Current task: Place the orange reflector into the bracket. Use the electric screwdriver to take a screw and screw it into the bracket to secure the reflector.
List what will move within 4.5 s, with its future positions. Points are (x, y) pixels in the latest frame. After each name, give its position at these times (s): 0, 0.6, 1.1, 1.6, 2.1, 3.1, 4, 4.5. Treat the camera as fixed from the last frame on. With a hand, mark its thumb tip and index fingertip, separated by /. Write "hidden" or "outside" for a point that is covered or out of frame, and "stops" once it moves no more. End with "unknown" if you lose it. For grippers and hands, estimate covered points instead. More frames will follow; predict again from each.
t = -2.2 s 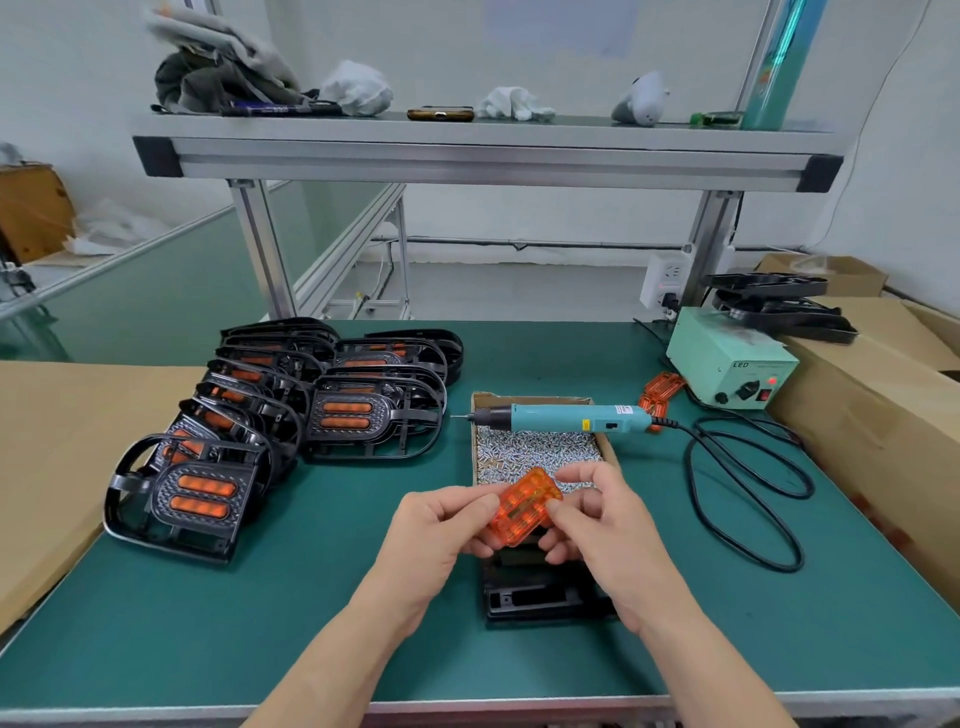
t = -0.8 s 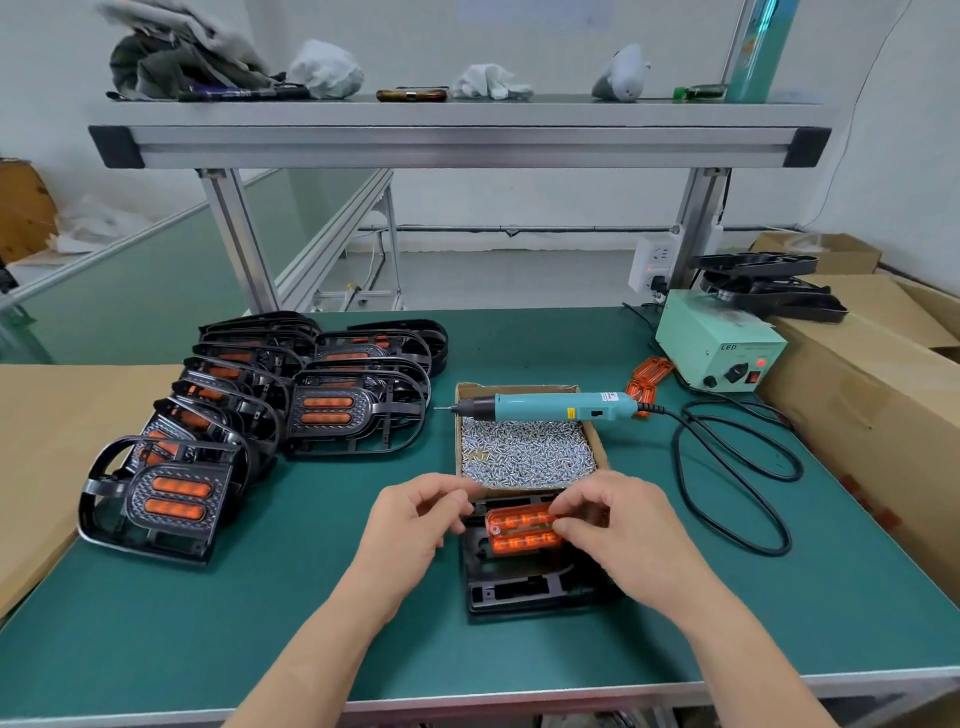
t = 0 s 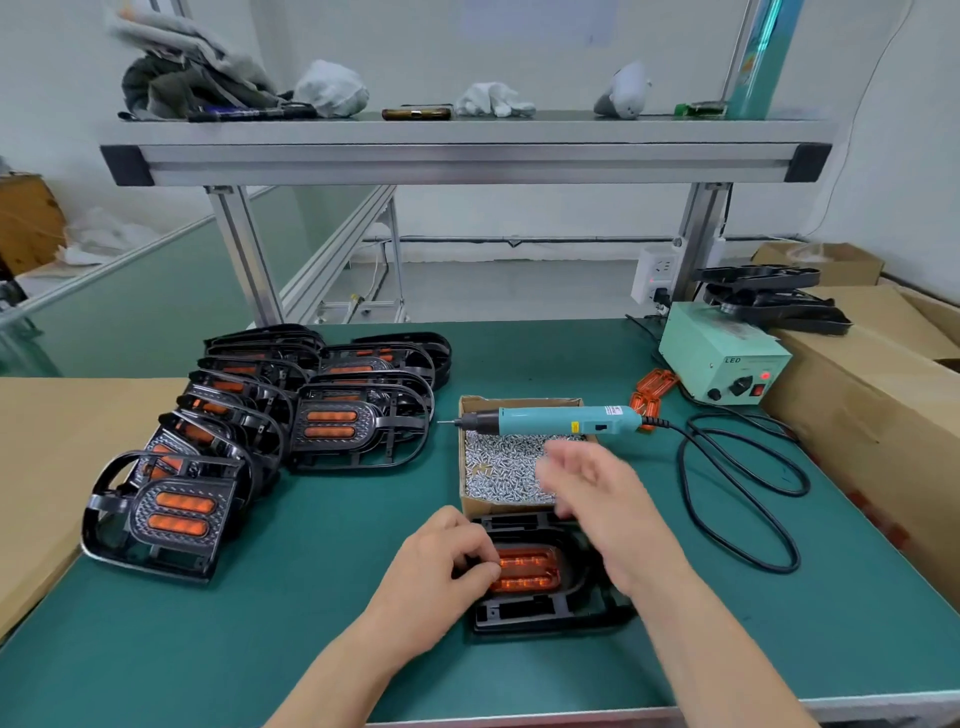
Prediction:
teal electric screwdriver: (552, 420) (556, 409) (614, 403) (624, 409) (649, 412) (662, 437) (662, 425) (632, 422)
left hand: (497, 565)/(497, 574) (485, 545)/(495, 549) (493, 462)/(506, 452) (507, 471)/(505, 473) (503, 519)/(515, 504) (506, 518)/(520, 471) (549, 584)/(547, 574) (547, 582)/(546, 578)
right hand: (535, 462)/(537, 454) (553, 376)/(541, 396) (593, 370)/(601, 381) (610, 365)/(608, 375) (620, 369)/(633, 380) (638, 390)/(645, 399) (616, 398)/(632, 418) (582, 407)/(597, 429)

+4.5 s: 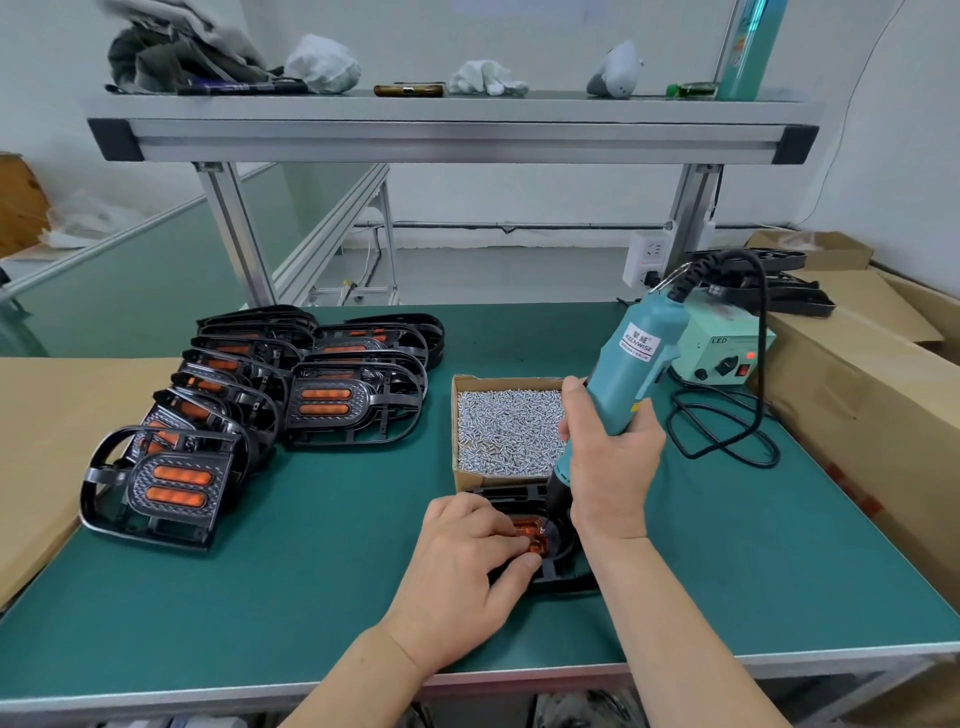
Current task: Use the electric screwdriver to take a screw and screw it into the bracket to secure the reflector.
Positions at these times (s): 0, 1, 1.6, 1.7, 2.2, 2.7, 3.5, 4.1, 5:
teal electric screwdriver: (617, 393) (608, 390) (637, 409) (634, 409) (635, 416) (648, 414) (628, 405) (620, 412) (609, 396)
small silver screw: hidden hidden hidden hidden hidden (496, 485) (492, 490) (489, 494) (482, 519)
left hand: (535, 548)/(534, 546) (531, 542)/(533, 547) (489, 440)/(496, 436) (492, 452)/(495, 448) (490, 429)/(492, 436) (484, 481)/(495, 474) (488, 506)/(484, 492) (480, 508)/(488, 494) (489, 548)/(458, 468)
right hand: (570, 380)/(583, 402) (556, 373)/(565, 388) (639, 360)/(613, 383) (638, 363)/(613, 385) (636, 364)/(616, 389) (660, 356)/(640, 379) (626, 351)/(615, 373) (618, 358)/(608, 379) (587, 355)/(586, 378)

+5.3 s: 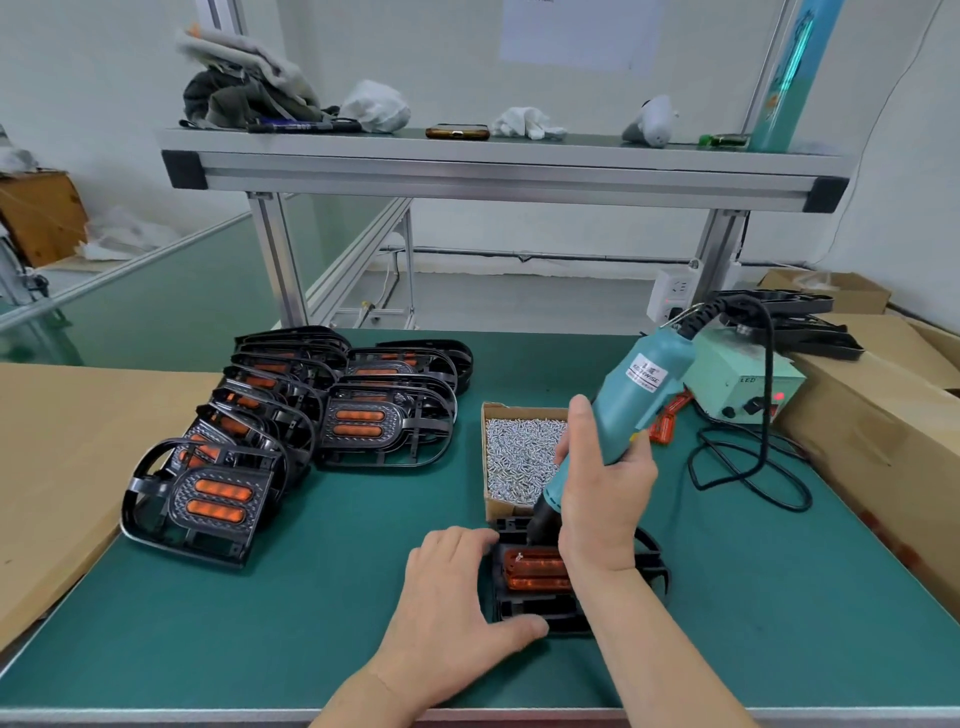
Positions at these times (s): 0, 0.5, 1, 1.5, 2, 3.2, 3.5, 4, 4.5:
teal electric screwdriver: (614, 429) (590, 430) (564, 430) (570, 431) (573, 430) (621, 402) (592, 421) stops
left hand: (544, 622)/(506, 533) (547, 626)/(511, 553) stops
right hand: (578, 400)/(583, 422) (553, 406)/(560, 429) (524, 408)/(536, 435) (528, 414)/(538, 439) (526, 421)/(538, 437) (640, 375)/(624, 385) (592, 399)/(589, 410) (575, 406)/(574, 411) (596, 427)/(590, 426)

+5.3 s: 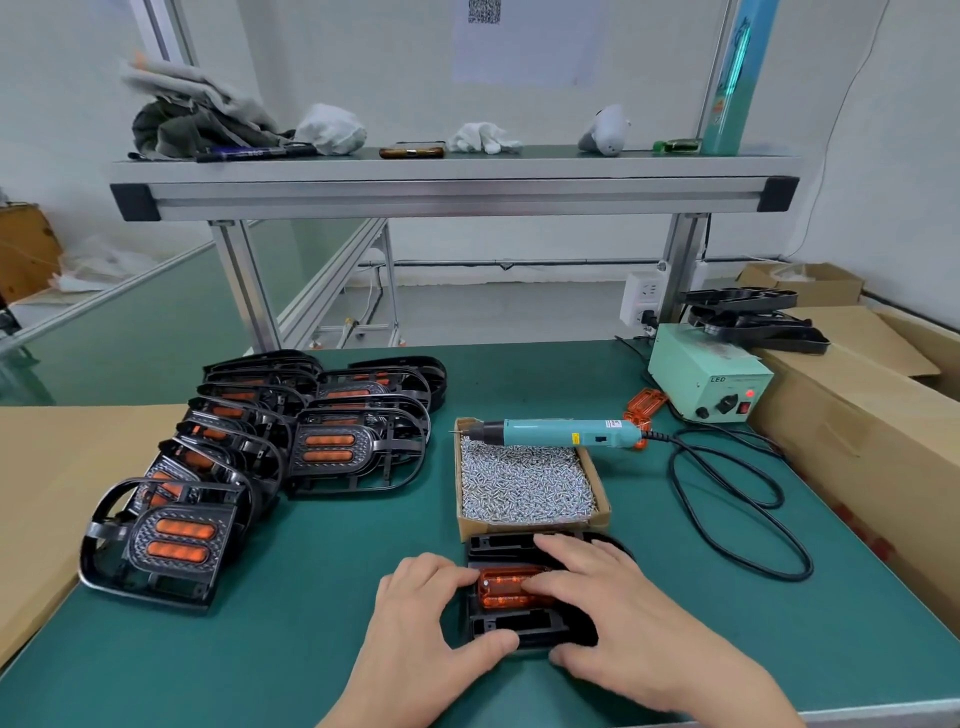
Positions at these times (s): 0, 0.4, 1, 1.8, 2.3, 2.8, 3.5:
orange reflector: (513, 587) (500, 565) (471, 557) (448, 545) (406, 465) (350, 455) (323, 470)
black plastic bracket: (543, 591) (529, 584) (500, 551) (483, 540) (442, 467) (377, 455) (353, 476)
left hand: (516, 642)/(488, 572) (508, 638)/(482, 548) (426, 561)/(445, 543) (410, 555)/(420, 550) (371, 535)/(389, 557) (390, 538)/(384, 593) (392, 535)/(384, 589)
right hand: (541, 644)/(508, 563) (532, 616)/(504, 578) (510, 573)/(507, 540) (556, 503)/(550, 514) (517, 441)/(509, 440) (440, 416)/(437, 420) (409, 434)/(420, 438)

